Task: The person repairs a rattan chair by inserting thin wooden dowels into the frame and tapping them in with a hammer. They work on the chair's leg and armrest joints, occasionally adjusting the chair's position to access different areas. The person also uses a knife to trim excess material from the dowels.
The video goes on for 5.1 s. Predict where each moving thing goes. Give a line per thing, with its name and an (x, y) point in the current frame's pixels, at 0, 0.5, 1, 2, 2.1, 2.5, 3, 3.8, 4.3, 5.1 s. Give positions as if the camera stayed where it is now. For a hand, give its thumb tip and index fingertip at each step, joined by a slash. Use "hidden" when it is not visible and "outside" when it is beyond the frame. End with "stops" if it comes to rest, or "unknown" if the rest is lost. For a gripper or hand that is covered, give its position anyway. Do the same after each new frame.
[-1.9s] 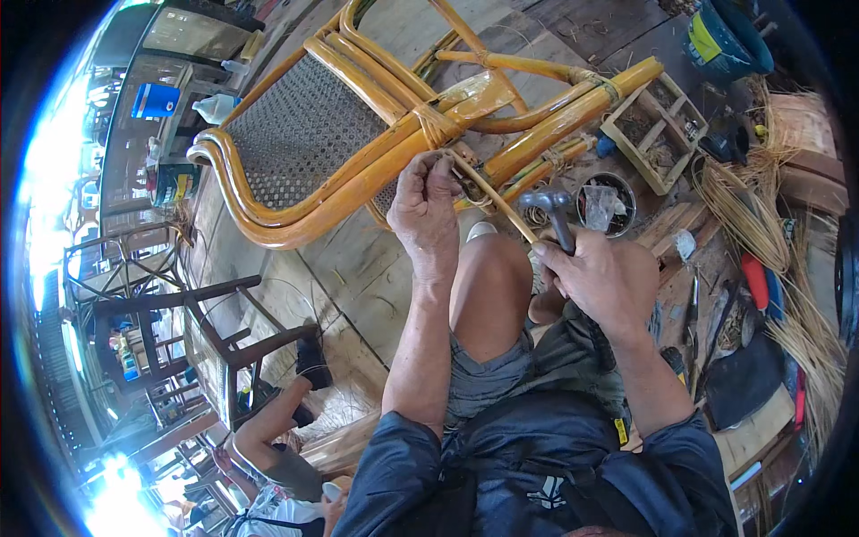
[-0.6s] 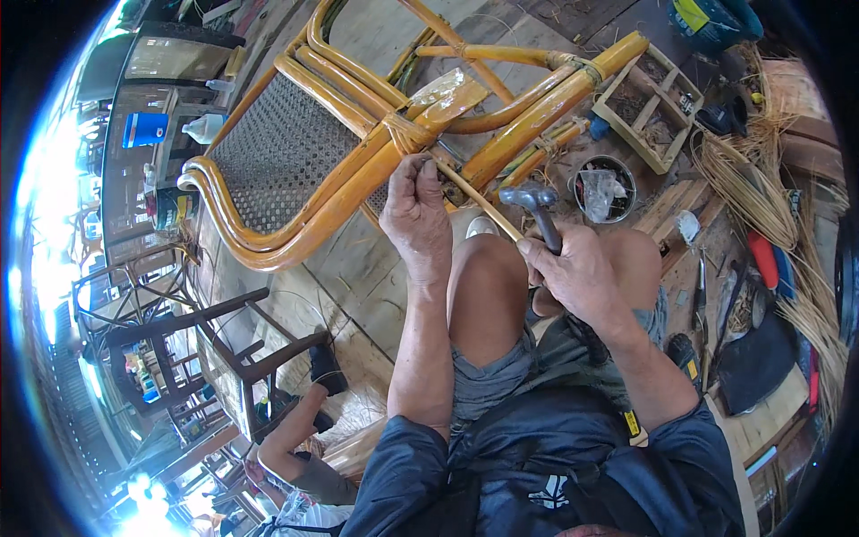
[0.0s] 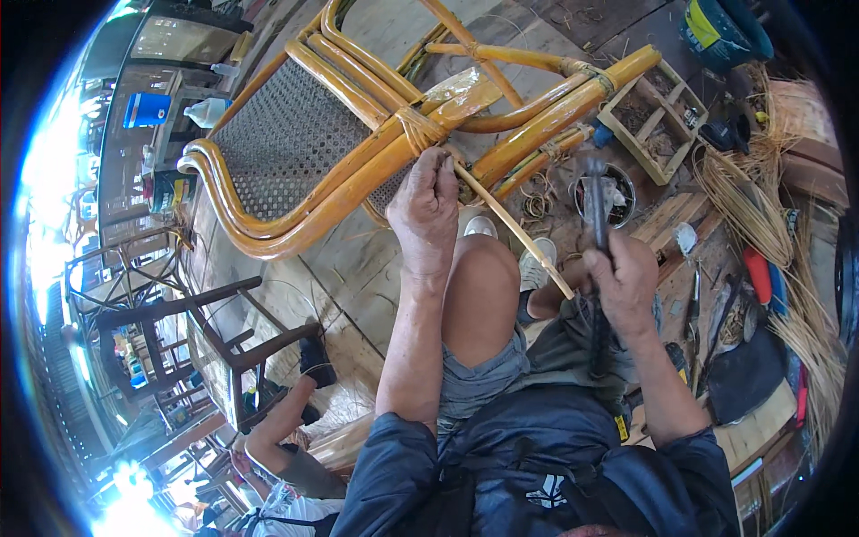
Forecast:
dark metal hammer: (600, 242) (567, 218) (530, 197) (553, 229) (554, 227) (555, 232) (558, 216) (549, 199) (535, 203) (550, 192)
thin pale wooden dowel strip: (513, 228) (515, 227) (512, 224) (503, 215) (501, 214) (507, 220) (509, 228) (509, 222) stops
left hand: (448, 163)/(442, 152) (453, 164)/(447, 155) (453, 165)/(448, 156) (449, 165)/(444, 153) (437, 169)/(434, 157) (493, 203)/(509, 221) (491, 202)/(504, 221) (491, 194)/(509, 221) (493, 194)/(509, 216) (495, 193)/(508, 211)
right hand: (586, 254)/(593, 226) (573, 253)/(553, 256) (546, 223)/(550, 198) (534, 259)/(550, 256) (530, 257)/(545, 254) (529, 261)/(540, 255) (557, 242)/(569, 240) (546, 236)/(555, 223) (539, 229)/(552, 220) (551, 220)/(553, 218)

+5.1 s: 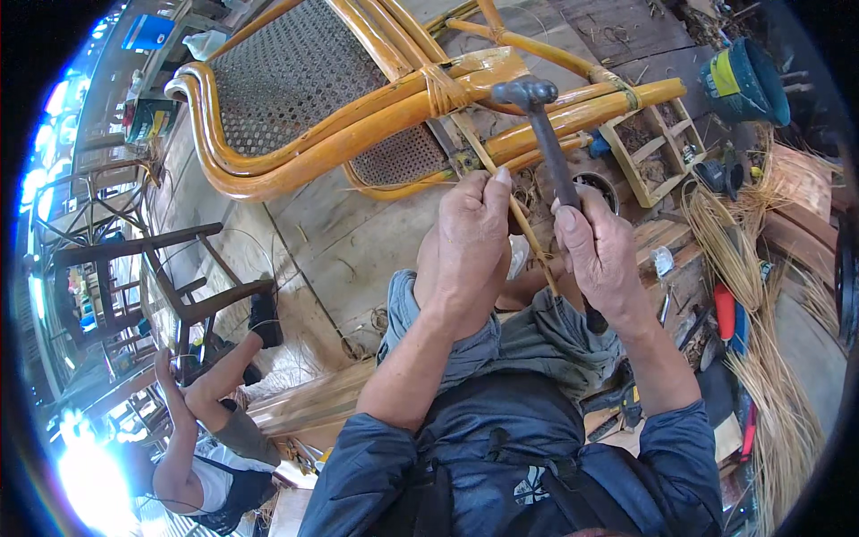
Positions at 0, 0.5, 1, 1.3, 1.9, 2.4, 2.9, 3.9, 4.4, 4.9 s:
dark metal hammer: (562, 185) (592, 211) (590, 211) (588, 212) (576, 214) (553, 198) (558, 200) (557, 173) (559, 169) (551, 178)
thin pale wooden dowel strip: (511, 204) (514, 194) (515, 212) (489, 225) (482, 218) (499, 218) (512, 216) (513, 206) stops
left hand: (503, 173)/(509, 194) (506, 173)/(515, 189) (502, 187)/(517, 208) (472, 181)/(496, 201) (476, 172)/(496, 195) (480, 175)/(503, 198) (490, 173)/(510, 199) stops
right hand: (560, 212)/(557, 212) (588, 224)/(583, 229) (588, 226)/(581, 233) (585, 228)/(579, 231) (573, 231)/(575, 231) (554, 224)/(570, 218) (556, 226)/(568, 213) (552, 193)/(562, 183) (555, 188)/(569, 182) (545, 199)/(568, 198)

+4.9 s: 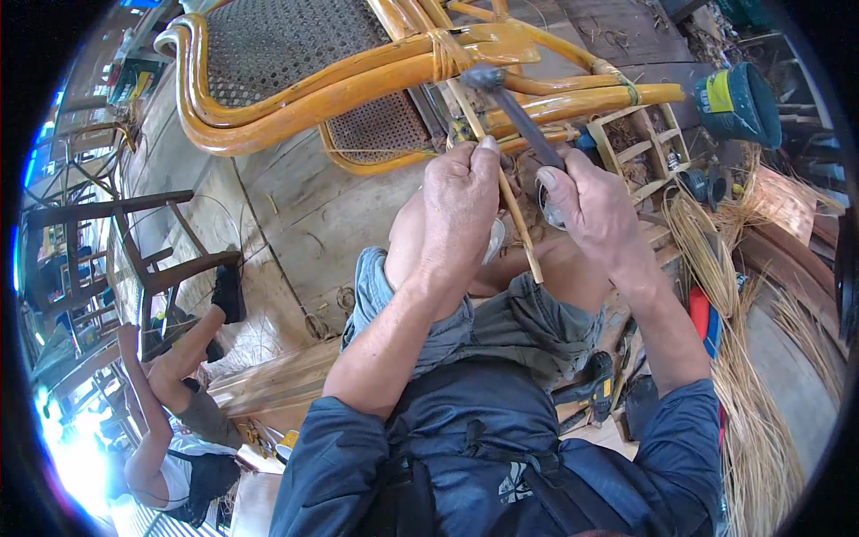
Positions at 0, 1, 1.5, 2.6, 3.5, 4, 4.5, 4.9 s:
dark metal hammer: (548, 157) (554, 156) (566, 150) (600, 261) (571, 171) (548, 164) (560, 157) (559, 158)
left hand: (490, 143)/(503, 175) (489, 140)/(504, 174) (488, 143)/(507, 168) (419, 82)/(456, 81) (491, 109)/(488, 96) stops
right hand: (540, 177)/(562, 180) (542, 178)/(556, 172) (558, 180)/(565, 166) (586, 281)/(583, 263) (566, 201)/(573, 187) (560, 195)/(565, 182) (560, 184)/(569, 182) (556, 181)/(566, 178)

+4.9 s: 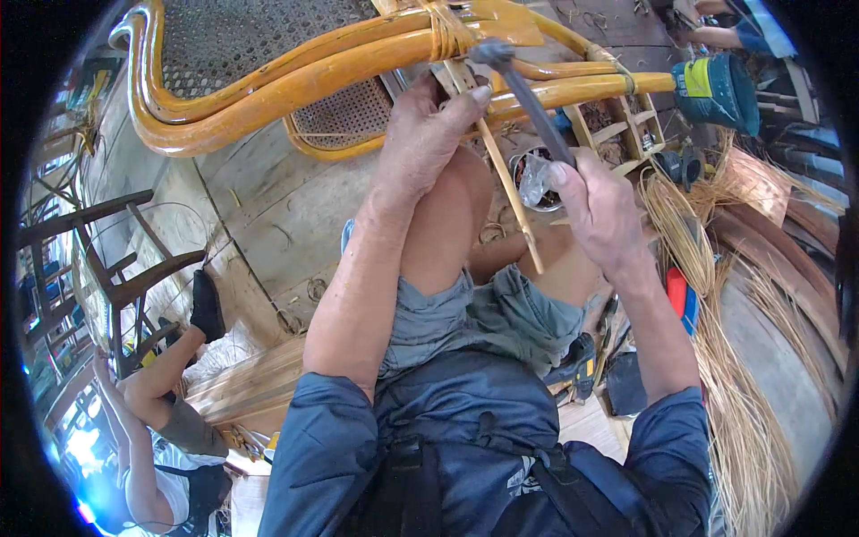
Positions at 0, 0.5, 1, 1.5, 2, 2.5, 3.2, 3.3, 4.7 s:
rattan chair with woven cane seat: (408, 55) (410, 52) (409, 51) (411, 51) (399, 52) (383, 53) (364, 13) (352, 16) outside
dark metal hammer: (556, 145) (556, 139) (559, 136) (588, 149) (618, 324) (595, 330) hidden hidden (601, 346)
thin pale wooden dowel strip: (499, 164) (496, 162) (497, 160) (494, 162) (475, 141) stops
left hand: (483, 89)/(476, 74) (485, 87)/(475, 69) (480, 89)/(470, 72) (482, 89)/(473, 75) (396, 112)/(395, 91) (448, 140)/(442, 116) (477, 80)/(458, 63) (474, 75)/(455, 55) outside
right hand: (554, 170)/(561, 165) (552, 166)/(555, 163) (559, 170)/(571, 182) (590, 176)/(588, 188) (615, 315)/(616, 320) (582, 345)/(592, 344) (586, 337)/(604, 324) (587, 335)/(605, 322) (599, 345)/(603, 345)

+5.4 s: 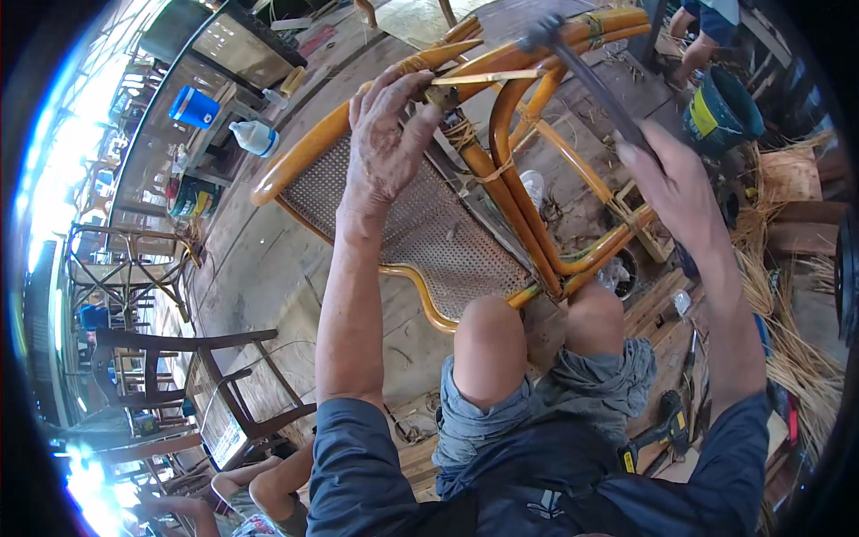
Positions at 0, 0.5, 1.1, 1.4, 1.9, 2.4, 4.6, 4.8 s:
dark metal hammer: (627, 129) (539, 90) (552, 73) (549, 60) (568, 161) (572, 157) (680, 385) (707, 392)
thin pale wooden dowel strip: (486, 77) (486, 77) (486, 61) (485, 70) (479, 148) (481, 142) hidden hidden
left hand: (439, 112)/(423, 78) (422, 104)/(427, 77) (439, 107)/(428, 69) (448, 113)/(439, 76) (441, 109)/(438, 77) (409, 123)/(404, 106) outside outside
right hand: (626, 152)/(630, 147) (560, 107)/(558, 84) (489, 57)/(480, 51) (489, 71)/(482, 60) (500, 195)/(505, 179) (505, 199)/(507, 177) (677, 387)/(682, 381) (698, 388)/(707, 381)

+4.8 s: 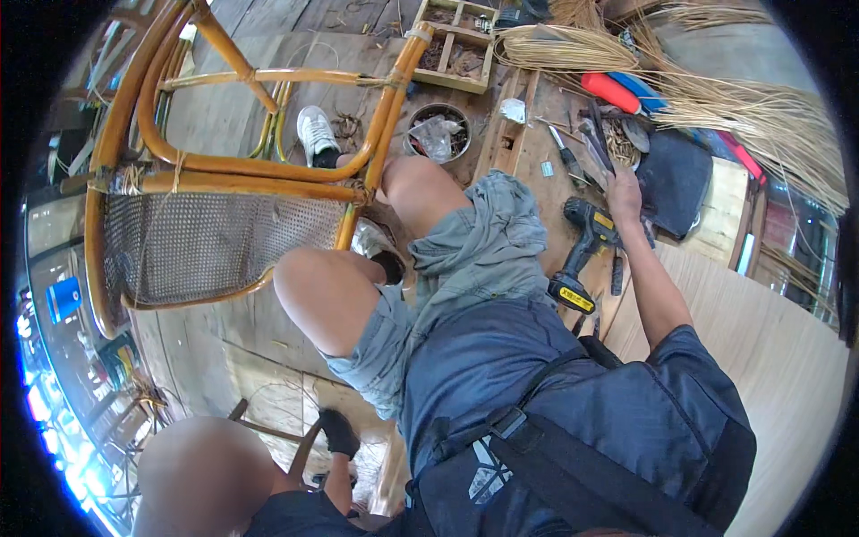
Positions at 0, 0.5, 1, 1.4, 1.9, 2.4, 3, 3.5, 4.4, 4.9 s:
small blue-grey strip of nails: (546, 169) (546, 169) (540, 165) (539, 197) (573, 190) hidden hidden hidden (529, 177) (533, 177)
metal snips with brown handles: hidden (603, 190) (603, 190) (603, 190) (603, 190) (630, 184) (572, 261) (558, 278) (563, 205) (566, 203)
left hand: outside/(488, 532) outside/(491, 519) (390, 509)/(365, 411) (541, 199)/(538, 202) (572, 195)/(568, 179) (642, 467)/(661, 439) (655, 473)/(676, 438) (701, 497)/(717, 442) (528, 156)/(523, 160) (531, 157)/(528, 161)
right hand: (604, 175)/(609, 164) (546, 176)/(554, 166) (545, 169)/(550, 165) (551, 197)/(553, 184) (597, 193)/(596, 187) (621, 179)/(628, 171) (574, 228)/(556, 223) (548, 278)/(535, 274) (567, 230)/(563, 198) (568, 228)/(564, 199)

